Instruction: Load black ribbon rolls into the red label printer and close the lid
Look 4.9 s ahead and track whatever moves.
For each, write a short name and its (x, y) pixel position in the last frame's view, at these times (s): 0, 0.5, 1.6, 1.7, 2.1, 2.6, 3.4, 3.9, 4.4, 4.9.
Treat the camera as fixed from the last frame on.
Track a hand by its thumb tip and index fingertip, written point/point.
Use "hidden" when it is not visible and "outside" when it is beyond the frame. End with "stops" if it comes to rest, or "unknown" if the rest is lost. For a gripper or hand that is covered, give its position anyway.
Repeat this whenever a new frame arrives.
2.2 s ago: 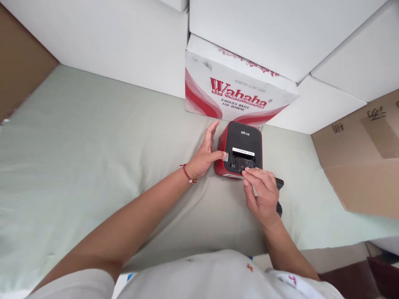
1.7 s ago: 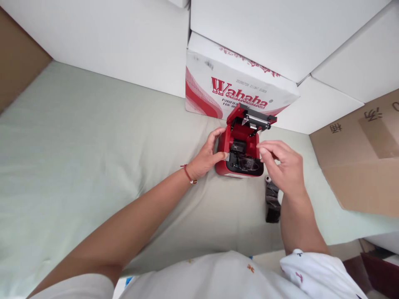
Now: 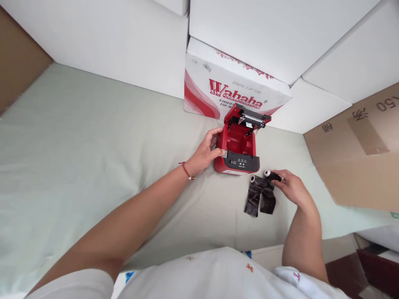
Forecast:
black ribbon roll with white core: (271, 183) (264, 153) (236, 148) (236, 145) (236, 145) (236, 145) (236, 145) (236, 145) (238, 147) (278, 161)
left hand: (225, 152)/(223, 131) (226, 152)/(224, 131) (235, 179)/(244, 173) (234, 177)/(243, 172) (233, 173)/(242, 170) (225, 158)/(232, 138) (226, 152)/(220, 123) (225, 153)/(224, 132) stops
right hand: (274, 180)/(271, 174) (262, 156)/(260, 148) (243, 139)/(237, 137) (256, 125)/(251, 122) (253, 130)/(248, 121) (247, 153)/(239, 147) (244, 175)/(237, 166) (252, 150)/(245, 154) (238, 145)/(236, 141) (279, 162)/(279, 156)

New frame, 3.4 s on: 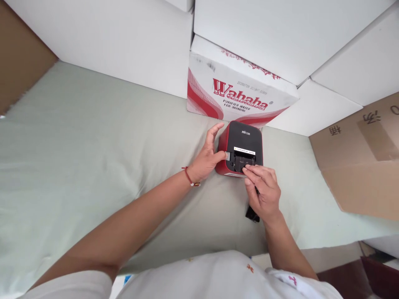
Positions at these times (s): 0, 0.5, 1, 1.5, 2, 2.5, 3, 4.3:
black ribbon roll with white core: (252, 213) (252, 213) (252, 213) (252, 213) (257, 190) (266, 179) (240, 143) (243, 157)
black ribbon roll with white core: (243, 163) (243, 163) (241, 149) (283, 165) (285, 201) stops
left hand: (228, 154)/(223, 124) (227, 155)/(226, 134) (228, 155)/(227, 134) (228, 154)/(227, 135) (227, 154)/(226, 135) (228, 155)/(226, 135) (228, 156)/(226, 135) (240, 181)/(256, 178)
right hand: (247, 179)/(239, 170) (255, 154)/(248, 157) (240, 147)/(238, 142) (283, 166)/(284, 159) (263, 184)/(259, 179) (269, 180)/(262, 171) (242, 143)/(237, 134) (280, 140)/(272, 126)

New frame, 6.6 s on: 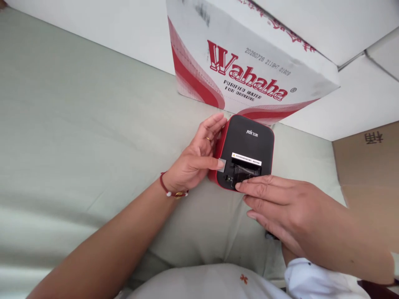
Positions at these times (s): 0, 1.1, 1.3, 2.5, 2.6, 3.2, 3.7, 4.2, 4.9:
black ribbon roll with white core: (288, 220) (288, 220) (288, 220) (288, 220) (288, 220) (287, 207) (311, 198) (248, 154) (242, 149)
left hand: (227, 168)/(224, 114) (224, 161)/(222, 128) (220, 153)/(222, 132) (228, 154)/(225, 129) stops
right hand: (253, 208)/(242, 209) (255, 155)/(249, 160) (254, 145)/(246, 142) (286, 160)/(281, 152) (297, 166)/(291, 162) (288, 197)/(279, 184) (305, 189)/(291, 166) (251, 148)/(243, 138) (249, 144)/(244, 140)

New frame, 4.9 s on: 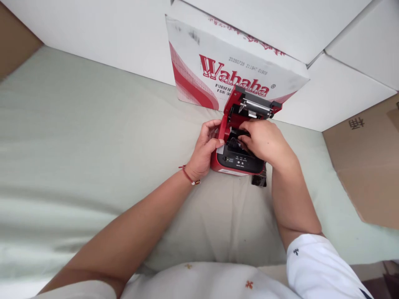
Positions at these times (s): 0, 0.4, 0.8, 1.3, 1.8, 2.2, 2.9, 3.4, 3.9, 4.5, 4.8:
black ribbon roll with white core: (237, 140) (238, 138) (243, 158) (243, 158) (243, 158) (243, 158) (243, 158) (237, 138) (239, 143) (286, 138) (286, 153)
left hand: (225, 140)/(221, 124) (238, 164)/(243, 149) (240, 171)/(243, 166) (236, 170)/(242, 168) (227, 154)/(228, 144) (223, 149)/(219, 116) (223, 151)/(212, 126) (222, 151)/(217, 130) stops
right hand: (243, 135)/(239, 134) (248, 133)/(242, 138) (258, 111)/(255, 90) (261, 144)/(244, 150) (261, 147)/(246, 157) (255, 169)/(238, 173) (246, 189)/(243, 193) (243, 133)/(237, 135) (242, 140)/(240, 135) (287, 138)/(284, 133) (289, 146)/(285, 144)

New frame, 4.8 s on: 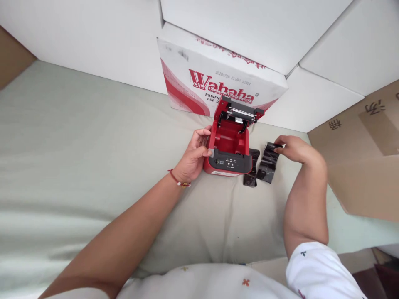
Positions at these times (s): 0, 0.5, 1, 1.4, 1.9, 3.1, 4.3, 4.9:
black ribbon roll with white core: (252, 164) (252, 171) (236, 144) (228, 141) (227, 143) (227, 143) (227, 143) (229, 148)
black ribbon roll with white core: (271, 154) (267, 146) stops
left hand: (212, 154)/(208, 136) (212, 154)/(208, 136) (212, 154)/(208, 136) (216, 151)/(211, 137) (233, 176)/(240, 167) (231, 173)/(237, 172) (217, 152)/(208, 123) (216, 152)/(213, 128)
right hand: (277, 148)/(274, 146) (261, 164)/(253, 160) (243, 143)/(235, 134) (237, 139)/(231, 134) (260, 110)/(252, 105) (248, 151)/(231, 149) (243, 169)/(229, 174) (232, 145)/(230, 144)

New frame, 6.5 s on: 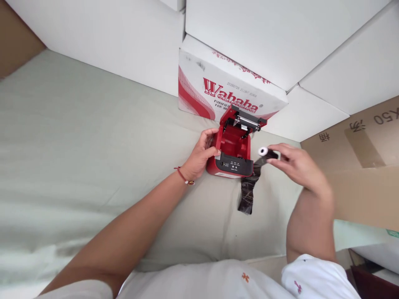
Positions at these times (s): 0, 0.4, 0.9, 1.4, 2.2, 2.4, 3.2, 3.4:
black ribbon roll with white core: (267, 155) (248, 157) (232, 146) (232, 163) stops
left hand: (220, 152)/(217, 132) (219, 151)/(218, 132) (236, 177)/(237, 167) (233, 177)/(237, 174) (216, 142)/(212, 127) (222, 144)/(217, 126) (222, 154)/(214, 124) (221, 154)/(214, 126)
right hand: (267, 159)/(262, 152) (249, 158)/(241, 149) (234, 143)/(230, 139) (249, 114)/(243, 106) (239, 159)/(231, 149) (238, 161)/(230, 150) (237, 183)/(228, 172) (239, 179)/(229, 175)

